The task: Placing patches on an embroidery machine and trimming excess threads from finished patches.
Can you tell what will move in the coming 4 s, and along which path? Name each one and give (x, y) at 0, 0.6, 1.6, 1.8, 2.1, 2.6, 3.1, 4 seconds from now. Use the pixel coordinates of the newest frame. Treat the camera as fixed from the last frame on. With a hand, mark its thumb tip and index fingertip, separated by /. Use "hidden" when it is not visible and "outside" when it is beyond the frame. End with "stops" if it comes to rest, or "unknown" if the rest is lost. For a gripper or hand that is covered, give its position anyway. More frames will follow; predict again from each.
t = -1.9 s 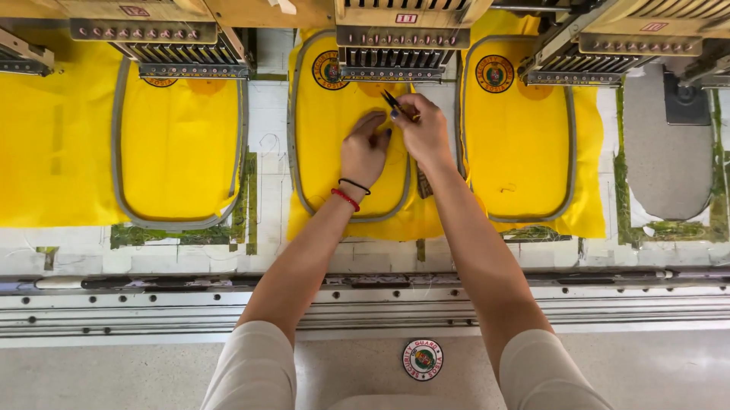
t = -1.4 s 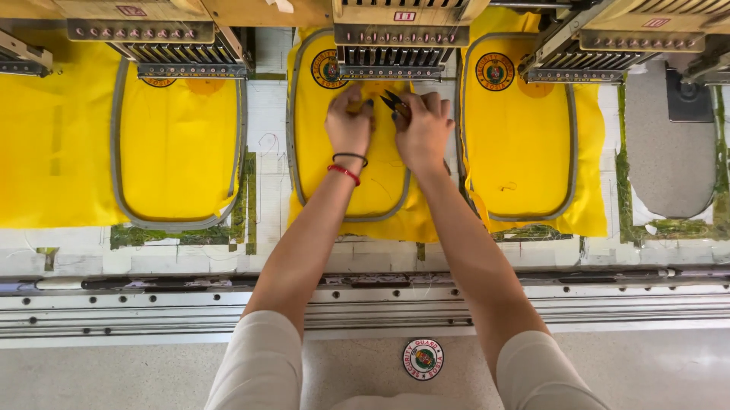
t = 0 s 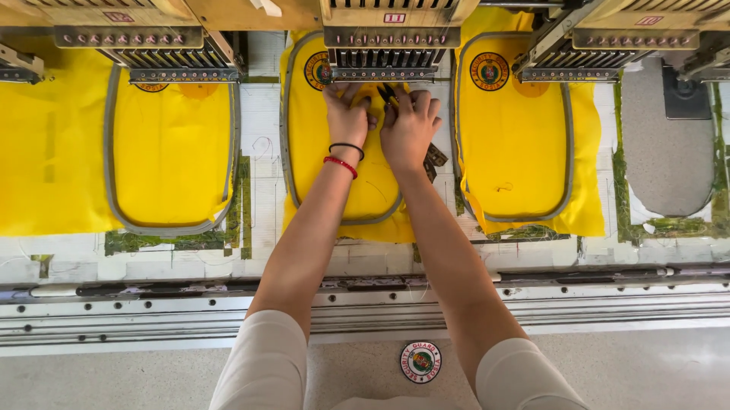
thread snips with red handles: (391, 99) (383, 97) (386, 104) (420, 151) (424, 207) (500, 203) (447, 206) (420, 240)
left hand: (361, 103)/(349, 87) (355, 84)/(341, 86) (360, 139)/(350, 143) (377, 262)/(390, 257) (398, 67)/(379, 53) (408, 79)/(408, 93) (385, 171)/(385, 169) (377, 146)/(374, 144)
right hand: (394, 106)/(398, 95) (379, 104)/(384, 89) (390, 111)/(396, 103) (425, 161)/(430, 153) (428, 216)/(431, 207) (512, 208)/(521, 198) (445, 213)/(446, 202) (387, 146)/(367, 132)

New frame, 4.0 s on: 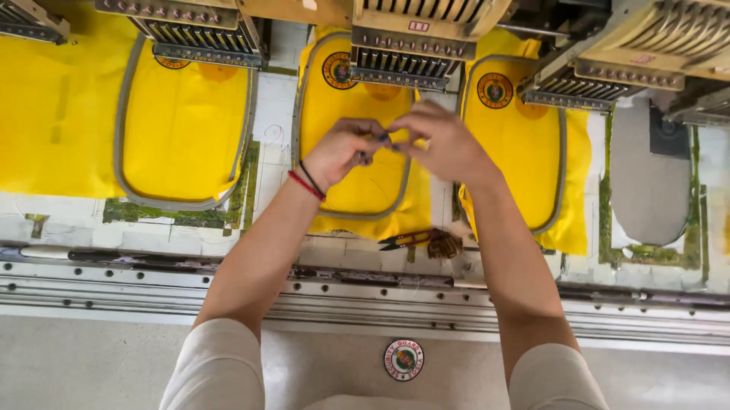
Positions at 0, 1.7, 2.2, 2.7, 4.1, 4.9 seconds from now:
left hand: (390, 143)/(387, 141) (392, 85)/(394, 90) (397, 119)/(399, 111) (382, 133)/(386, 132) (381, 98)/(386, 93) (380, 98)/(387, 93)
right hand: (401, 143)/(385, 127) (417, 78)/(412, 75) (402, 83)/(399, 81) (387, 133)/(389, 142) (402, 101)/(396, 103) (401, 100)/(396, 104)

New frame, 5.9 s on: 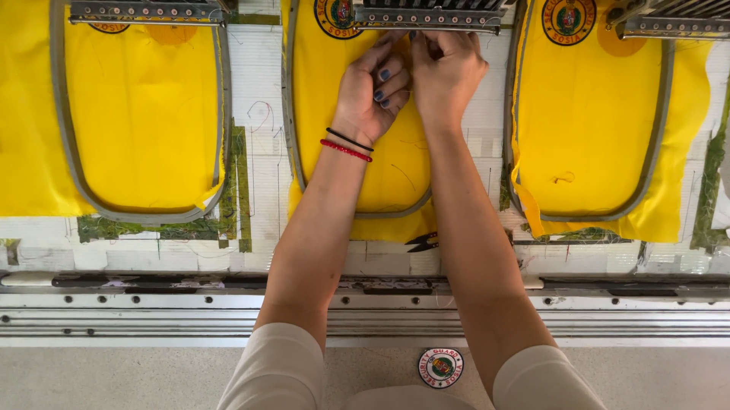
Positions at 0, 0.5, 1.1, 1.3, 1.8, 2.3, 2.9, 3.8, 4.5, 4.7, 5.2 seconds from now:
left hand: (390, 42)/(400, 33) (390, 41)/(399, 35) (390, 41)/(402, 32) (390, 42)/(402, 30) (391, 41)/(399, 35) (391, 41)/(399, 35) (392, 44)/(403, 31) (403, 53)/(406, 27) (386, 50)/(398, 34) (402, 45)/(408, 32) (399, 42)/(400, 27)
right hand: (424, 41)/(421, 51) (422, 40)/(417, 50) (421, 43)/(415, 48) (421, 43)/(415, 49) (420, 44)/(415, 49) (423, 40)/(421, 54) (421, 41)/(416, 52) (422, 36)/(421, 56) (418, 37)/(418, 53) (420, 37)/(418, 48) (433, 65)/(424, 42)

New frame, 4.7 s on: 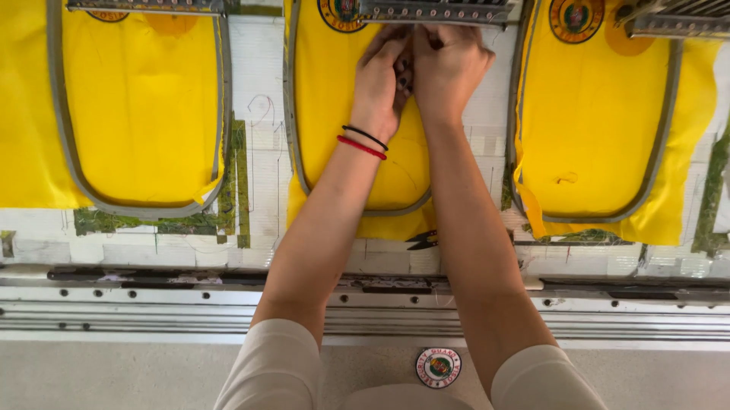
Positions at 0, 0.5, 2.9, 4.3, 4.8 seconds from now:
thread snips with red handles: (428, 239) (428, 239) (428, 239) (428, 239) (448, 243)
right hand: (422, 36)/(420, 47) (434, 63)/(425, 41) (378, 250)/(360, 233) (390, 243)/(390, 244) (438, 295)/(433, 265)

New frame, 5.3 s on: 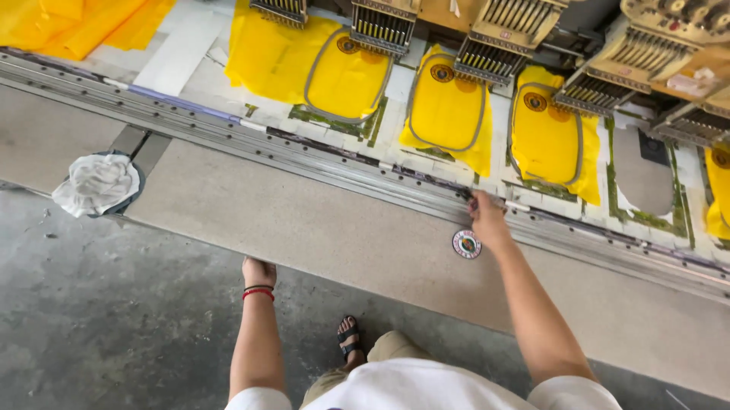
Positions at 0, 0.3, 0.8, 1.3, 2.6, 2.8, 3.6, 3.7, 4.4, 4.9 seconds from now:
thread snips with red handles: (472, 203) (470, 289) (545, 388) outside outside outside outside outside outside outside
round white security guard patch: (467, 244) (474, 282) (535, 370) outside outside stops
right hand: (475, 214)/(470, 200) (464, 297)/(470, 278) (560, 401)/(554, 391) outside outside outside outside outside outside outside

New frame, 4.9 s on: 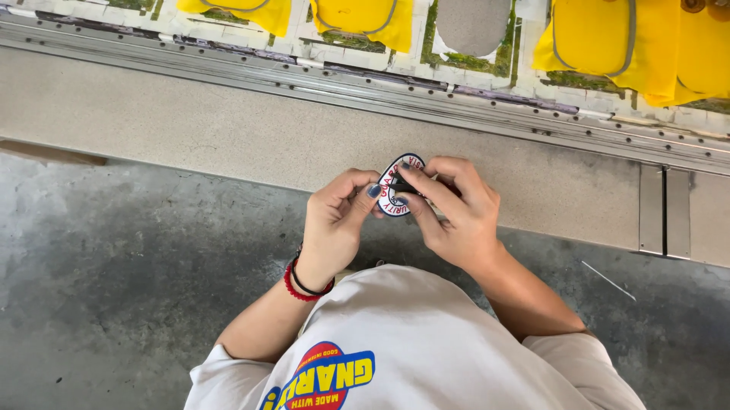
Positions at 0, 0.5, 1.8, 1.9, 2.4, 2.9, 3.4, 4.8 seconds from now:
right hand: (410, 185)/(405, 168) (408, 184)/(406, 165) (413, 177)/(407, 160) (413, 178)/(406, 161) (411, 178)/(406, 166) (409, 182)/(404, 179) (415, 176)/(411, 161) (408, 174)/(410, 154)

